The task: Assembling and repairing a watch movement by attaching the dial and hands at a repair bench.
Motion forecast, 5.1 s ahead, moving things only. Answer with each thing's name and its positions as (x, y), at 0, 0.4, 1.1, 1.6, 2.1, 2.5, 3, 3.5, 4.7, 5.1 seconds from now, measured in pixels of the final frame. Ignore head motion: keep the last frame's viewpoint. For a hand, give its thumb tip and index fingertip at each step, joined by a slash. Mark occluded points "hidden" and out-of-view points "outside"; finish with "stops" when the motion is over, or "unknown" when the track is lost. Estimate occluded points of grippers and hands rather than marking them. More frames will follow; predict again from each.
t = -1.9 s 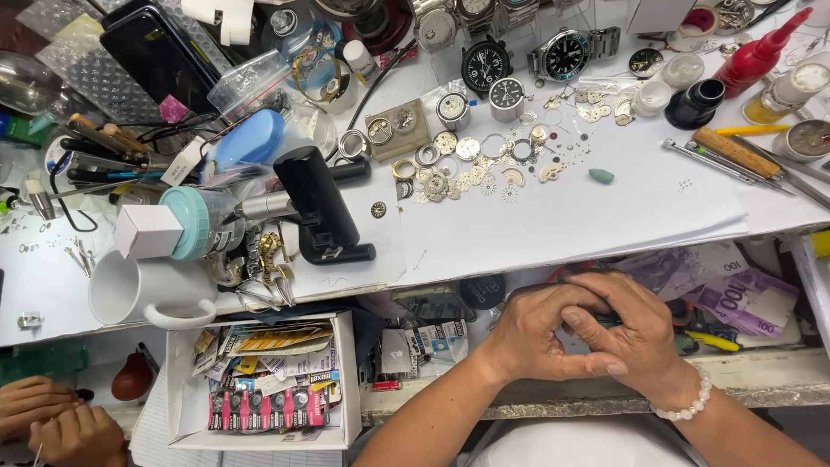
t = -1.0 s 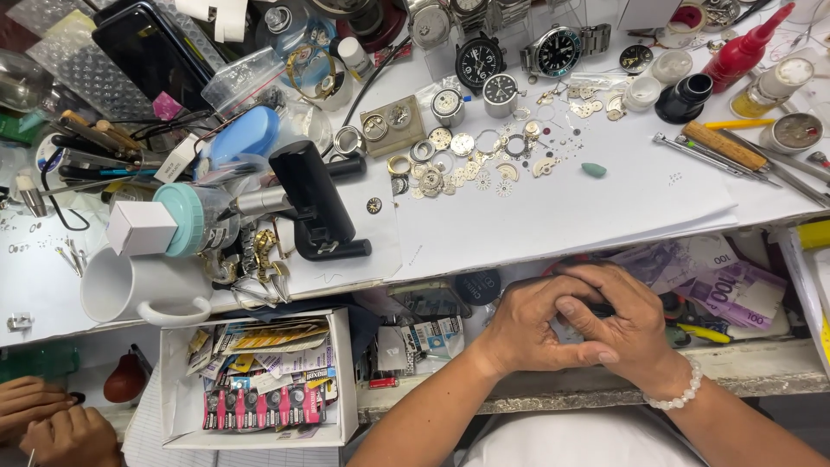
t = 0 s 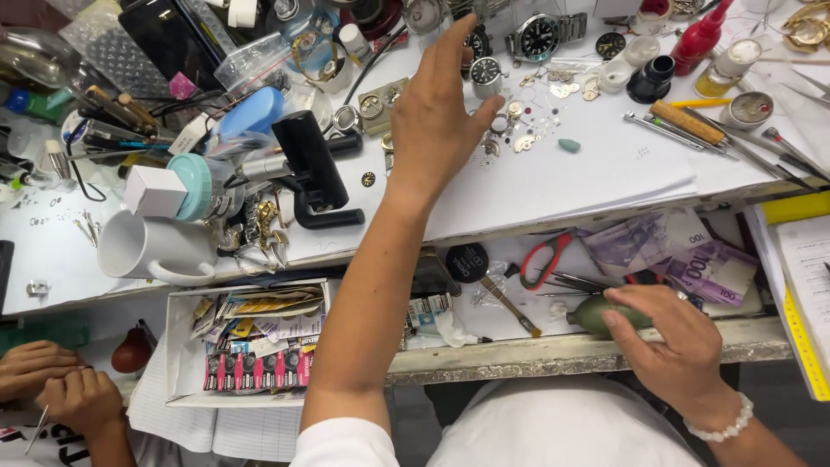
watch movement with black dial: (485, 71) (486, 73) (507, 174) (501, 193) (497, 195) (500, 192) (528, 197) (525, 224) (529, 234) (528, 236)
metal cylindrical movement holder: (486, 84) (486, 83) (508, 180) (504, 196) stops
left hand: (496, 102)/(469, 24) (497, 87)/(483, 10) (527, 185)/(500, 106) (534, 222)/(466, 133) (520, 220)/(453, 140) (524, 224)/(448, 139) (515, 212)/(464, 133) (527, 243)/(465, 152) (531, 248)/(463, 163) (532, 253)/(464, 163)
right hand: (607, 315)/(612, 298) (604, 320)/(607, 307) (607, 314)/(611, 306) (594, 273)/(604, 261) (525, 202)/(523, 186) (529, 188)/(530, 186) (561, 184)/(560, 185) (555, 211)/(556, 208) (553, 236)/(553, 220) (558, 237)/(550, 223)

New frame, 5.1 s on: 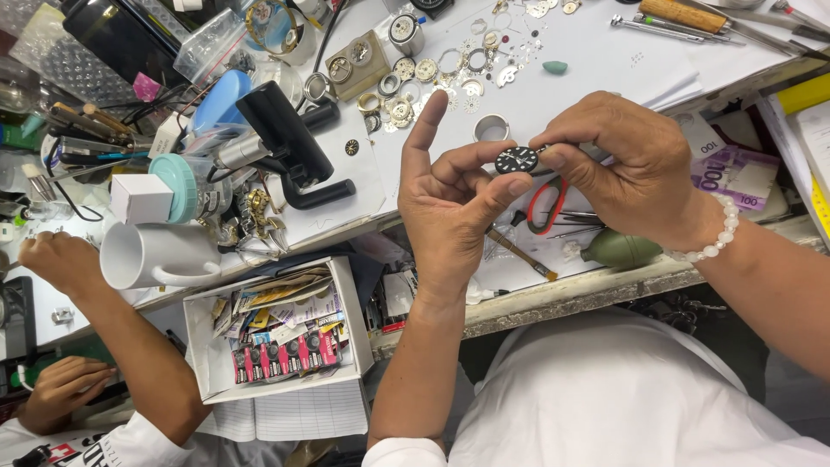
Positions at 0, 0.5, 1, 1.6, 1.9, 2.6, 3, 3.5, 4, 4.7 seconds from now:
watch movement with black dial: (516, 160) (534, 168) (524, 166) (517, 162) (518, 159) (518, 155) (506, 172) (505, 192) (511, 213) (482, 245)
left hand: (524, 178)/(439, 100) (542, 190)/(444, 93) (534, 184)/(445, 91) (530, 181)/(440, 90) (533, 176)/(436, 87) (530, 176)/(435, 82) (522, 191)/(430, 89) (498, 209)/(497, 135) (495, 219)/(508, 148) (467, 248)/(474, 227)
right hand: (549, 156)/(539, 144) (556, 155)/(555, 150) (550, 165)/(544, 141) (536, 154)/(541, 136) (537, 149)/(541, 133) (545, 135)/(547, 125) (541, 157)/(543, 142) (508, 236)/(495, 158) (511, 205)/(497, 184) (493, 260)/(488, 216)

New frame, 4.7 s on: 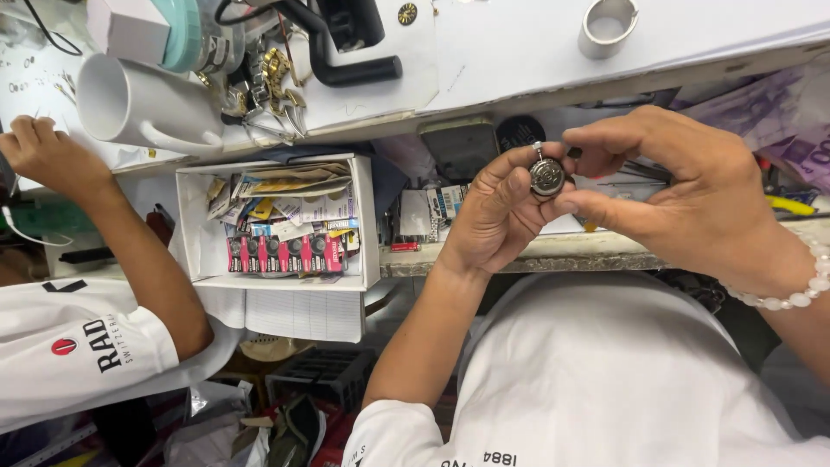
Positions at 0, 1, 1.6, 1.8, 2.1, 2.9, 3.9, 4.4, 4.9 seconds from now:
watch movement with black dial: (546, 176) (554, 184) (553, 191) (551, 194) (553, 197) (555, 193) (592, 201) (594, 212) (620, 178)
left hand: (522, 177)/(537, 154) (530, 177)/(569, 159) (528, 187)/(569, 167) (526, 189)/(568, 171) (527, 189)/(568, 173) (540, 196)/(562, 152) (606, 221)/(582, 164) (599, 240)/(557, 124) (601, 251)/(552, 135)
right hand: (560, 196)/(573, 139) (593, 177)/(582, 149) (589, 186)/(581, 160) (589, 191)/(578, 165) (589, 196)/(579, 168) (559, 223)/(570, 151) unknown

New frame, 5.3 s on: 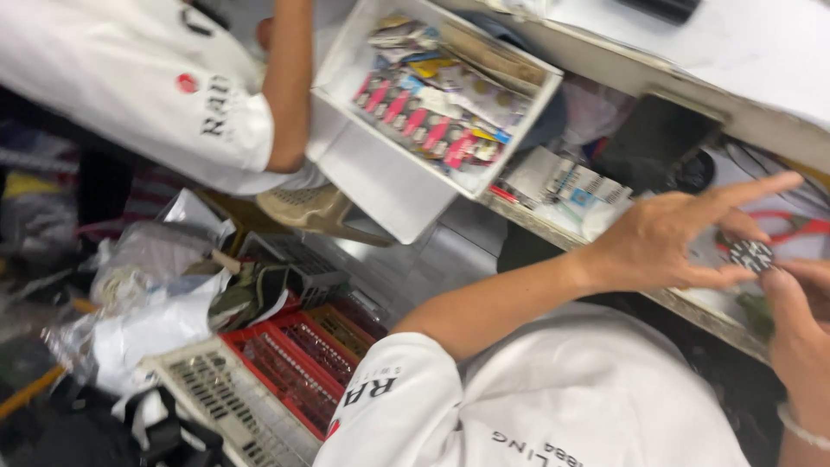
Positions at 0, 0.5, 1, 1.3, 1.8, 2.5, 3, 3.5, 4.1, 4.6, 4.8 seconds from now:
watch movement with black dial: (751, 256) (754, 263) (751, 259) (751, 260) (754, 264) outside outside outside outside outside outside
left hand: (749, 270)/(775, 185) (752, 270)/(791, 199) (745, 268)/(781, 196) (745, 275)/(776, 187) (750, 279)/(781, 181) outside outside outside outside outside outside
right hand: (776, 275)/(774, 268) (776, 272)/(759, 286) (772, 275)/(760, 280) (771, 268)/(757, 279) (781, 267)/(758, 280) outside outside outside outside outside outside

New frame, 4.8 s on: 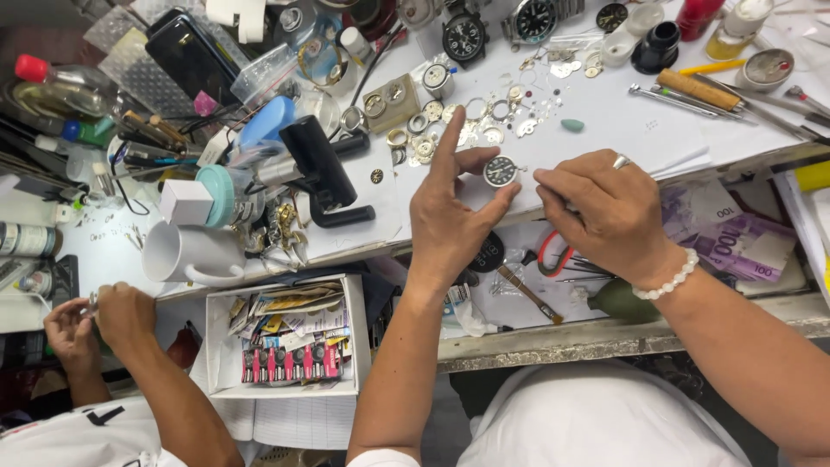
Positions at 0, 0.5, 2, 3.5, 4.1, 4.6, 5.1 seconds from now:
left hand: (515, 187)/(456, 112) (524, 184)/(457, 104) (513, 193)/(447, 121) (507, 181)/(428, 126) (507, 183)/(430, 126) (506, 178)/(445, 121) (505, 180)/(454, 126)
right hand: (542, 182)/(541, 175) (545, 182)/(539, 181) (517, 166)/(520, 160) (507, 198)/(510, 163) (522, 166)/(518, 153) (522, 163)/(522, 161) (523, 163)/(523, 162)

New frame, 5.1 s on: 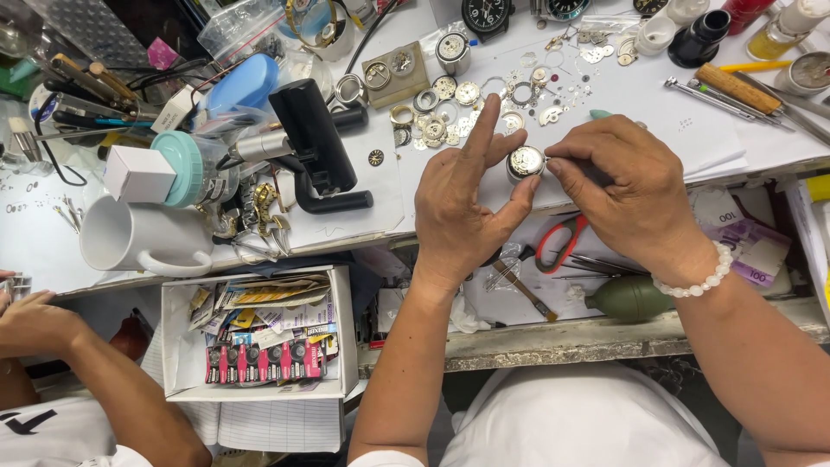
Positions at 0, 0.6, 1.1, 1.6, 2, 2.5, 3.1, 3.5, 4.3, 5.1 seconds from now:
left hand: (531, 173)/(491, 109) (529, 171)/(488, 110) (539, 178)/(483, 104) (537, 177)/(480, 104) (538, 180)/(475, 105) (521, 176)/(459, 100) (531, 179)/(460, 98) (535, 180)/(460, 100) (515, 179)/(455, 92) (539, 186)/(461, 96)

